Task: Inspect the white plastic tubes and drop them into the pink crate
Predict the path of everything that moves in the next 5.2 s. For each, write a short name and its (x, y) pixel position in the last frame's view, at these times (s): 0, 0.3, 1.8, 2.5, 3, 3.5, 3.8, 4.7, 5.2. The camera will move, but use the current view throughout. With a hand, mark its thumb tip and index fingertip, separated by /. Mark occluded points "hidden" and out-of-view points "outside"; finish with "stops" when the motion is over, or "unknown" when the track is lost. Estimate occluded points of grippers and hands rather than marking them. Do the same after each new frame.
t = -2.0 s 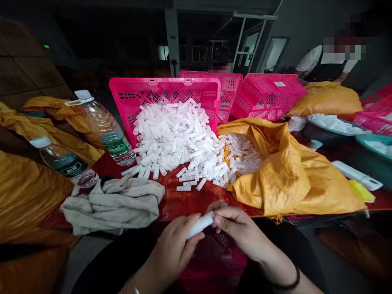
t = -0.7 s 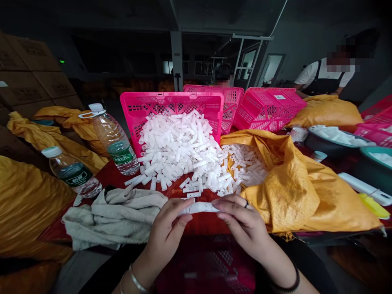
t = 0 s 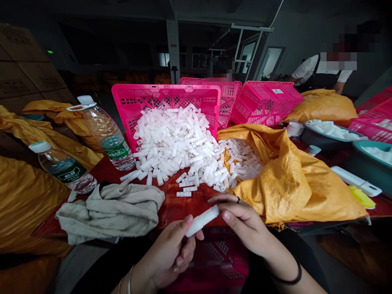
white plastic tube: hidden hidden hidden hidden (149, 176) (154, 189) (169, 211) (197, 247) hidden
small white plastic insert: (184, 194) (184, 194) (184, 194) (184, 194) (184, 194) (186, 192) (189, 208) hidden hidden
left hand: (191, 214)/(200, 238) (192, 221)/(193, 250) (192, 244)/(192, 247) (194, 248)/(193, 247) (155, 182)/(151, 179) (155, 192)/(154, 183) (168, 216)/(172, 203) (192, 252)/(200, 251) (158, 183)/(169, 180)
right hand: (224, 216)/(212, 220) (221, 222)/(213, 229) (218, 225)/(216, 246) (212, 235)/(205, 236) (223, 260)/(220, 256) (188, 194)/(184, 191) (200, 213)/(191, 208) (211, 249)/(206, 261) (206, 225)/(203, 225)

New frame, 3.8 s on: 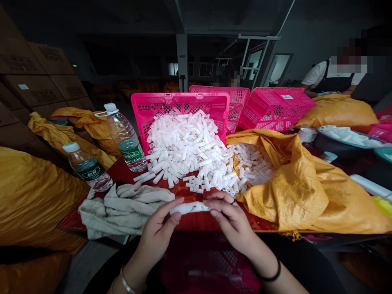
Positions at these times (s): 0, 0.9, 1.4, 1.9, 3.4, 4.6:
white plastic tube: (182, 209) (210, 245) hidden hidden hidden hidden
white plastic tube: hidden hidden hidden (180, 177) (189, 232) hidden
left hand: (181, 213)/(185, 201) (205, 250)/(212, 250) (169, 183)/(179, 181) (180, 182)/(184, 171) (179, 250)/(190, 247) (183, 182)/(183, 182)
right hand: (212, 212)/(204, 207) (225, 246)/(220, 258) (216, 228)/(213, 228) (204, 194)/(202, 196) (197, 220)/(197, 217) (217, 244)/(209, 240)

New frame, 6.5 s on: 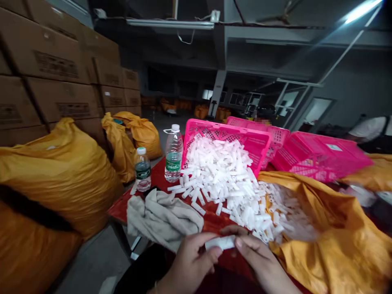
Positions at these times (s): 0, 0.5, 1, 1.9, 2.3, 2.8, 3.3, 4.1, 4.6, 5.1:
white plastic tube: (220, 243) (240, 243) hidden hidden hidden hidden hidden hidden hidden hidden
white plastic tube: (198, 208) (198, 208) (203, 205) (228, 233) (237, 230) (244, 247) hidden hidden hidden hidden
white plastic tube: hidden hidden hidden hidden hidden hidden (189, 178) (222, 214) (252, 236) (253, 257)
left hand: (220, 251)/(222, 243) (230, 249)/(240, 242) (200, 202)/(206, 203) (225, 224)/(225, 226) (230, 235)/(239, 224) (241, 254)/(250, 237) (193, 190)/(193, 187) (221, 217)/(222, 209) (236, 245)/(247, 235) (252, 266)/(249, 256)
right hand: (236, 243)/(227, 253) (249, 241)/(246, 248) (241, 253)/(230, 242) (251, 232)/(242, 224) (256, 221)/(251, 232) (260, 237)/(253, 248) outside (252, 230)/(247, 219) (262, 232)/(262, 235) (268, 254)/(264, 267)

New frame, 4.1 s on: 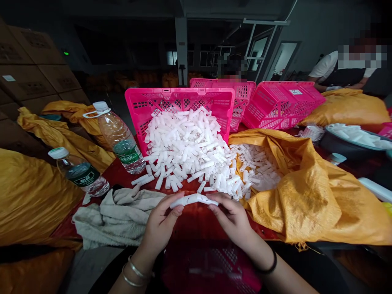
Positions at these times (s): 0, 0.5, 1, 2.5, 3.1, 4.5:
white plastic tube: (183, 201) (209, 218) (213, 237) hidden hidden hidden
white plastic tube: hidden hidden hidden (204, 219) (231, 238) hidden
left hand: (181, 205)/(183, 194) (194, 232)/(203, 221) (211, 248)/(212, 234) (193, 230)/(205, 218) (186, 206)/(188, 189) (196, 209)/(192, 200)
right hand: (214, 207)/(207, 198) (218, 212)/(220, 212) (225, 231)/(224, 243) (220, 212)/(221, 206) (236, 234)/(237, 242) (231, 208)/(228, 203)

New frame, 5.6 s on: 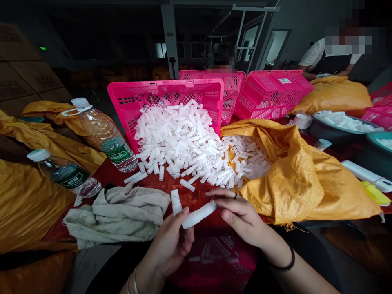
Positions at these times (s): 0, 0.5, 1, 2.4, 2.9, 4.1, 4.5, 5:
white plastic tube: (199, 215) (202, 218) (223, 241) hidden hidden hidden hidden hidden
white plastic tube: hidden (175, 226) (166, 213) (193, 212) (206, 213) hidden hidden hidden
white plastic tube: (176, 202) (176, 202) (176, 202) (176, 202) (176, 202) (192, 201) (191, 201) (203, 216)
small white plastic insert: hidden hidden hidden hidden hidden hidden (215, 200) (218, 213)
left hand: (190, 206)/(191, 221) (194, 220)/(194, 217) (178, 215)/(174, 216) (187, 208)/(192, 214) (198, 226)/(203, 208) (188, 203)/(185, 195) (188, 207)/(187, 196) (198, 223)/(202, 209)
right hand: (220, 213)/(210, 214) (215, 207)/(212, 222) (230, 243)/(229, 243) (225, 211)/(219, 203) (219, 211)/(220, 205) (229, 184)/(226, 180) (220, 206)/(212, 197) (219, 206)/(220, 207)

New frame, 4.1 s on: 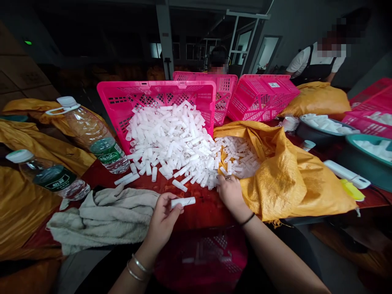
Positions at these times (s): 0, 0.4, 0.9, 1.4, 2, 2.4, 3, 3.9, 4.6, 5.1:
white plastic tube: (183, 202) (180, 201) (190, 214) (191, 215) hidden hidden hidden hidden hidden hidden
small white plastic insert: hidden (205, 200) (207, 213) hidden hidden hidden hidden hidden hidden hidden
white plastic tube: (179, 185) (179, 185) (179, 185) (179, 185) (181, 187) (179, 192) (182, 211) (208, 217) hidden hidden
white plastic tube: hidden hidden hidden hidden hidden (153, 174) (153, 174) (153, 174) (150, 183) (168, 196)
small white plastic insert: hidden hidden hidden hidden hidden hidden hidden hidden (196, 180) (196, 195)
left hand: (179, 203)/(176, 196) (178, 207)/(177, 197) (188, 223)/(192, 209) (185, 210)/(194, 230) (173, 189)/(181, 183) (178, 196)/(179, 190) (184, 214)/(187, 201) (200, 227)/(208, 213) (152, 184)/(150, 183) (174, 200)/(171, 192)
right hand: (220, 184)/(218, 180) (210, 206)/(202, 197) (208, 206)/(209, 207) (209, 225)/(199, 223) (221, 232)/(220, 229) (227, 176)/(224, 175) (215, 206)/(198, 201) (217, 218)/(214, 222) (198, 187)/(193, 185) (195, 196)/(189, 186)

